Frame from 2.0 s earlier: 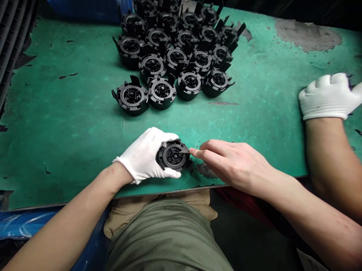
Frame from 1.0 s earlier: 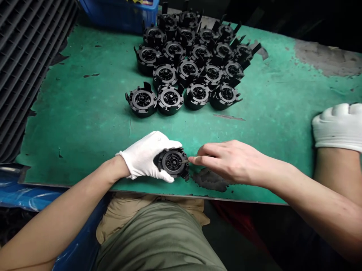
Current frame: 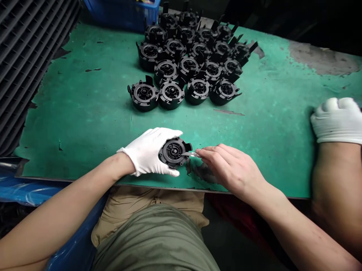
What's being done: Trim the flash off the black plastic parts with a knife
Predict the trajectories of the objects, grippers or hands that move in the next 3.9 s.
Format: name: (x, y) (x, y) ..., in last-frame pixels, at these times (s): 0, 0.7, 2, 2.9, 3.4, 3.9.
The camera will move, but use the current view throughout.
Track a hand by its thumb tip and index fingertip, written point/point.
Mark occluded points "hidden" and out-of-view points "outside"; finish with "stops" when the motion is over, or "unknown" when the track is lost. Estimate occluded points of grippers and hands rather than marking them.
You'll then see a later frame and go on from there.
thin metal trimming knife: (195, 154) (193, 153) (203, 152) (194, 148) (194, 154) (193, 150)
left hand: (176, 178)/(180, 134) (176, 174)/(180, 136) (181, 169)/(181, 132) (182, 178)/(183, 145) (183, 176)/(182, 150) (182, 176)/(183, 150)
right hand: (207, 160)/(198, 154) (206, 157)/(196, 152) (213, 159)/(206, 152) (200, 151)/(199, 147) (201, 157)/(201, 159) (198, 155)/(198, 154)

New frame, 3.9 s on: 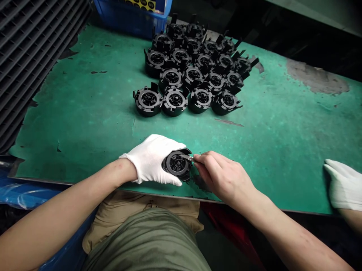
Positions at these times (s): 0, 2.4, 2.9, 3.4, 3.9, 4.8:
left hand: (181, 184)/(183, 157) (175, 179)/(182, 149) (184, 181)/(179, 159) (184, 182)/(181, 158) (181, 179)/(183, 143) (180, 178)/(183, 140)

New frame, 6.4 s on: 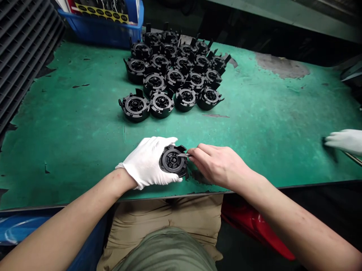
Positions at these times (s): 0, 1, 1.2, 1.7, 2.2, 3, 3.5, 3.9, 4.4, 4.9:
round black plastic part: (174, 160) (174, 161) (174, 161) (173, 161) (174, 161) (168, 150) (162, 153) (159, 155) stops
thin metal trimming knife: (189, 156) (188, 152) (189, 153) (189, 155) (189, 155) (200, 148) (191, 146) (188, 153) (178, 154) (176, 154)
left hand: (178, 178)/(175, 140) (179, 176)/(176, 142) (178, 176)/(176, 142) (179, 177)/(177, 147) (178, 176)/(177, 143) (174, 171)/(167, 130) (154, 153)/(169, 133) (165, 182)/(165, 130) (165, 179)/(165, 139) (165, 179)/(166, 140)
right hand: (193, 157)/(192, 155) (192, 153)/(195, 153) (192, 153)/(195, 155) (194, 154)/(199, 158) (194, 155)/(198, 158) (200, 154)/(194, 140) (195, 152)/(188, 143) (191, 160)/(187, 153) (181, 159)/(178, 151) (184, 157)/(179, 151)

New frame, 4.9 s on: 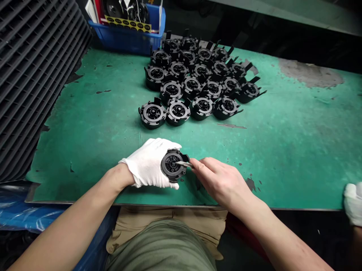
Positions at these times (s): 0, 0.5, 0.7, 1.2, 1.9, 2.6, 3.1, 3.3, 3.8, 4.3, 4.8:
round black plastic part: (173, 164) (173, 164) (173, 164) (178, 163) (189, 166) (175, 167) stops
thin metal trimming knife: (189, 164) (189, 166) (189, 167) (200, 171) (215, 169) (193, 158) (188, 157) (189, 158) (199, 160) (198, 159) (193, 162)
left hand: (176, 188)/(179, 148) (176, 189)/(179, 149) (176, 188)/(178, 148) (174, 174)/(182, 145) (182, 165)/(179, 138) (176, 187)/(184, 146) (179, 183)/(184, 146) (179, 184)/(184, 147) (177, 185)/(186, 145) (170, 178)/(183, 141) (177, 195)/(186, 150)
right hand: (198, 169)/(192, 162) (201, 170)/(192, 164) (199, 172)/(192, 165) (206, 176)/(199, 165) (211, 177)/(206, 167) (201, 157)/(193, 153) (197, 155)/(189, 153) (198, 156)/(189, 153) (207, 162)/(200, 156) (205, 160)/(196, 152) (205, 163)/(193, 156)

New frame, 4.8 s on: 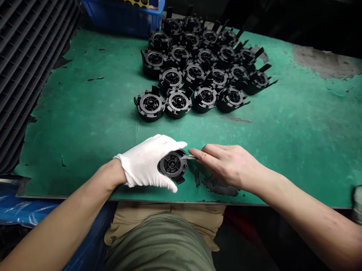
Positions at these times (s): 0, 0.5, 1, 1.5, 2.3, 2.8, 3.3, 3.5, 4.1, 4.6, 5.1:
round black plastic part: (173, 164) (172, 164) (173, 164) (174, 165) (174, 165) (173, 164) (174, 163) (174, 167) (184, 168) stops
thin metal trimming knife: (193, 157) (192, 157) (191, 154) (192, 157) (192, 162) (193, 161) (194, 164) (202, 160) (203, 176) stops
left hand: (176, 192)/(186, 144) (177, 192)/(187, 145) (177, 192)/(187, 148) (177, 192)/(188, 147) (176, 192)/(188, 147) (176, 190)/(187, 147) (175, 190)/(187, 146) (174, 192)/(187, 143) (189, 187)/(192, 148) stops
right hand: (207, 159)/(194, 151) (208, 154)/(193, 149) (202, 148)/(187, 150) (209, 154)/(190, 150) (210, 160)/(194, 155) (211, 165)/(197, 157) (210, 166)/(196, 159) (211, 165)/(203, 159) (206, 179)/(204, 169) (209, 177)/(205, 174) (210, 175)/(205, 167)

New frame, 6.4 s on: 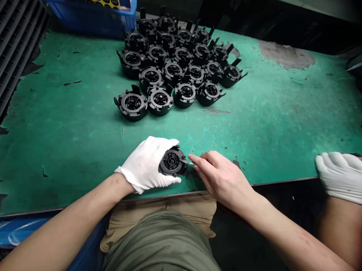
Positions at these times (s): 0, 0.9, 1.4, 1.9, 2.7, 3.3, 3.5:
left hand: (178, 179)/(178, 143) (179, 179)/(178, 144) (173, 178)/(182, 149) (175, 178)/(180, 158) (176, 185)/(183, 144) (177, 180)/(185, 149) (178, 179)/(185, 149)
right hand: (197, 168)/(191, 157) (198, 163)/(188, 156) (199, 163)/(192, 156) (202, 162)/(193, 159) (200, 175)/(194, 164) (206, 175)/(194, 166) (206, 174)/(195, 164)

